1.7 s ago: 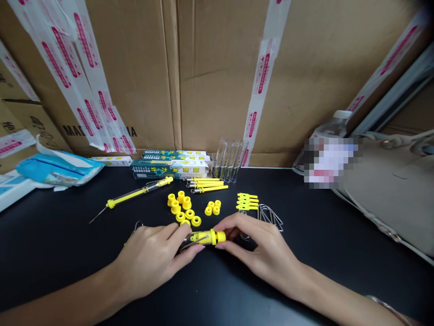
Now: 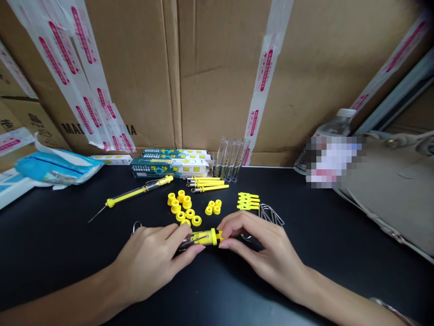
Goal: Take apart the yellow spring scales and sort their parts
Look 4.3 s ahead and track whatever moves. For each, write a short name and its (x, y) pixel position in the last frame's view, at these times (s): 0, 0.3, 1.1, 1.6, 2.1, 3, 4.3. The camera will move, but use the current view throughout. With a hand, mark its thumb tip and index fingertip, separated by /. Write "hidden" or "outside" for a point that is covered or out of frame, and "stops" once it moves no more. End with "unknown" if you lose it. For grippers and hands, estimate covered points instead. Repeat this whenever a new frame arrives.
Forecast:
yellow spring scale with clear tube: (198, 238) (199, 238) (197, 242) (198, 243) (198, 243) (200, 232) (198, 229)
small yellow end cap: (221, 235) (223, 236) (216, 220) (215, 218) (215, 217) (215, 217) hidden
left hand: (198, 243)/(184, 244) (199, 243)/(184, 244) (200, 248)/(186, 247) (200, 248)/(187, 246) (201, 251)/(188, 246) (197, 239)/(195, 228) (199, 239)/(190, 238)
right hand: (222, 241)/(224, 242) (220, 246)/(220, 235) (223, 224)/(220, 219) (224, 224)/(216, 214) (214, 254)/(211, 241) (212, 238)/(215, 249) (209, 236)/(228, 252)

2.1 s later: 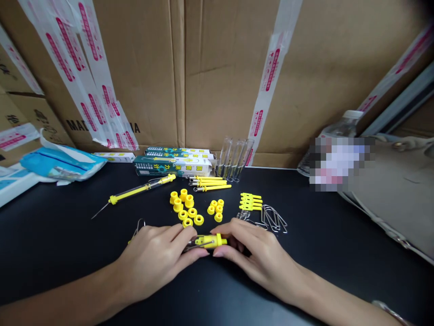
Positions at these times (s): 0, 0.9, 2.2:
yellow spring scale with clear tube: (201, 242) (203, 231) (201, 228)
left hand: (204, 250)/(190, 245) (200, 238)/(198, 227) (202, 238)/(192, 236)
right hand: (217, 253)/(213, 240) (215, 238)/(218, 248) (212, 235)/(231, 252)

